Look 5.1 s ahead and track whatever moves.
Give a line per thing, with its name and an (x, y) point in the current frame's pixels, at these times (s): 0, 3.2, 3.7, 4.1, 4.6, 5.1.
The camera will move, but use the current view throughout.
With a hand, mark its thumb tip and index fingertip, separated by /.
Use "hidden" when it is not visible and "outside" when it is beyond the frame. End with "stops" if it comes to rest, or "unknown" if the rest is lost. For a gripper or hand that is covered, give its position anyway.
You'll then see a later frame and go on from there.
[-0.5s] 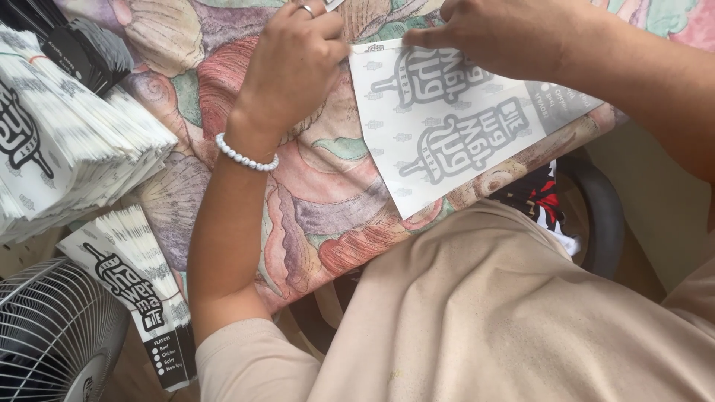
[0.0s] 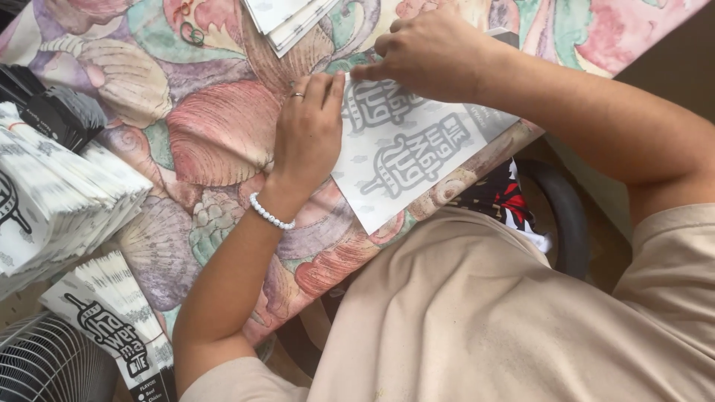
left hand: (336, 104)/(341, 72) (351, 100)/(381, 62) (347, 104)/(377, 65) (346, 107)/(374, 63) (333, 97)/(357, 66) (332, 103)/(369, 62)

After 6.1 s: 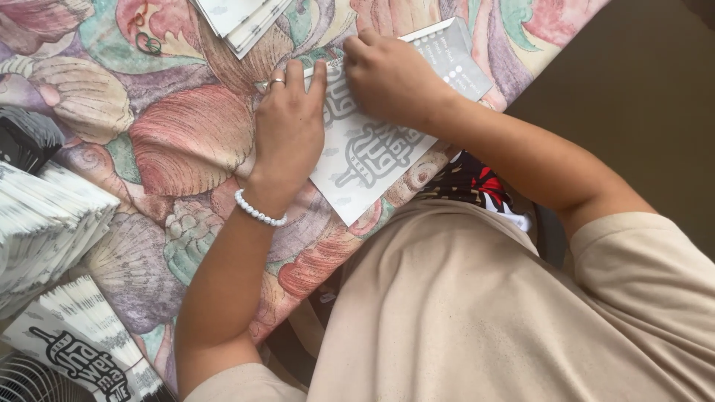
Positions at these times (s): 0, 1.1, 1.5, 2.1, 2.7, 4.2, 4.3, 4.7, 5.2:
printed shawarma paper wrapper: (378, 130) (383, 122) (378, 123) (380, 128) (383, 123) (351, 39) (361, 51) (407, 71) (376, 94)
left hand: (305, 106)/(320, 65) (290, 106)/(321, 67) (301, 107)/(329, 62) (301, 103)/(319, 67) (372, 84)/(357, 55) (303, 54)/(309, 43) (319, 72)/(320, 56) (288, 87)/(280, 57) (293, 95)/(290, 84)
right hand: (358, 72)/(357, 69) (439, 47)/(441, 52) (375, 68)/(373, 72) (356, 71)/(358, 67) (426, 44)/(433, 56) unknown

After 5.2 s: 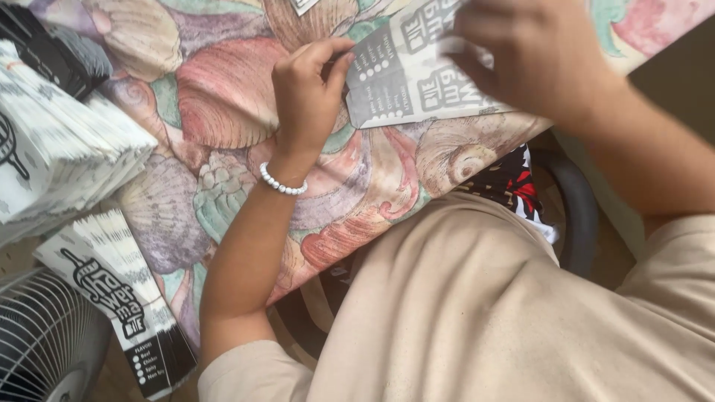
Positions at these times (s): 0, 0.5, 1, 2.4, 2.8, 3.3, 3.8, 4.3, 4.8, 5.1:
printed shawarma paper wrapper: (441, 67) (467, 70) (471, 75) (458, 82) (460, 82) (490, 70) (451, 87) (464, 78) (468, 75) (471, 76)
left hand: (353, 53)/(352, 41) (372, 116)/(376, 110) (370, 128)/(374, 118) (349, 127)/(367, 125) (355, 123)/(373, 126) (358, 121)/(373, 117) (357, 133)/(397, 115) (354, 142)/(412, 113) (366, 128)/(399, 116) (387, 115)/(400, 117)

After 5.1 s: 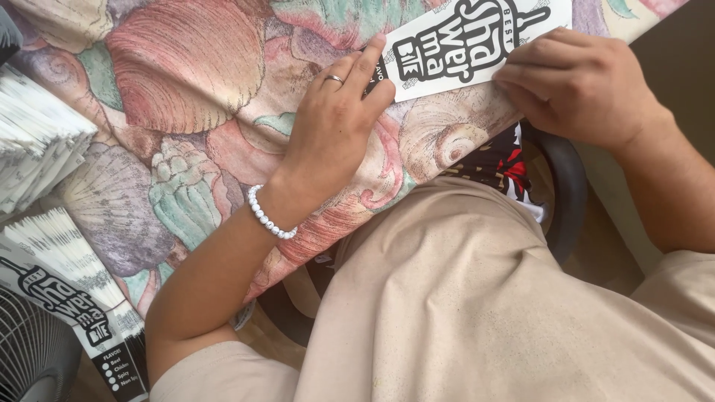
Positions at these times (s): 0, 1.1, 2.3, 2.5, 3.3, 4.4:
printed shawarma paper wrapper: (458, 50) (459, 42) (461, 40) (466, 35) (465, 50) outside
left hand: (363, 97)/(378, 99) (362, 115)/(433, 78) (392, 89)/(401, 31) (397, 91)/(403, 30) (403, 100)/(405, 30) outside/(385, 9)
right hand: (497, 75)/(498, 77) (560, 23)/(537, 17) unknown

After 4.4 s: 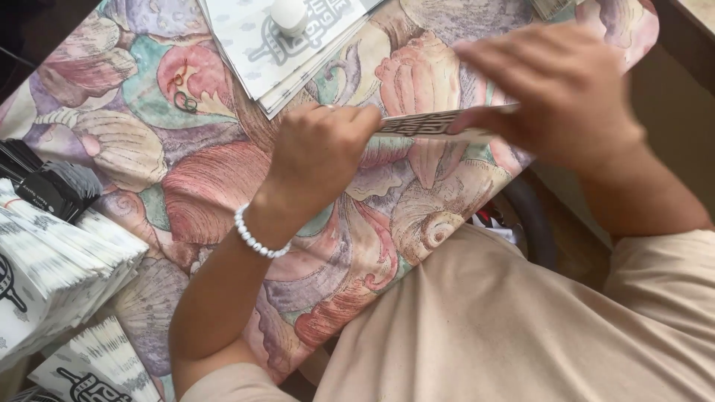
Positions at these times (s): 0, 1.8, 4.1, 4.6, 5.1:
printed shawarma paper wrapper: (290, 36) (290, 36) hidden (281, 55) (283, 21)
left hand: (381, 116)/(363, 142) (302, 79)/(293, 59) unknown
right hand: (445, 132)/(456, 53) (320, 47)/(300, 38) unknown

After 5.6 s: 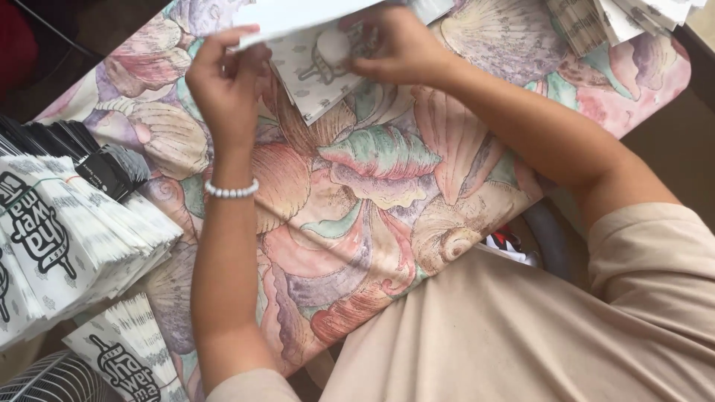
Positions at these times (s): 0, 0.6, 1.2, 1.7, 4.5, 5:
printed shawarma paper wrapper: (313, 13) (345, 73) (349, 100) (357, 110) (337, 69) (343, 77)
left hand: (261, 45)/(259, 42) (290, 105)/(265, 112) (287, 111)/(283, 93) (293, 131)/(288, 103) (294, 109)/(294, 94) (294, 109)/(302, 106)
right hand: (350, 69)/(343, 37) (404, 33)/(404, 27) (402, 53)/(405, 34) (413, 57)/(407, 43) (418, 34)/(425, 18) unknown

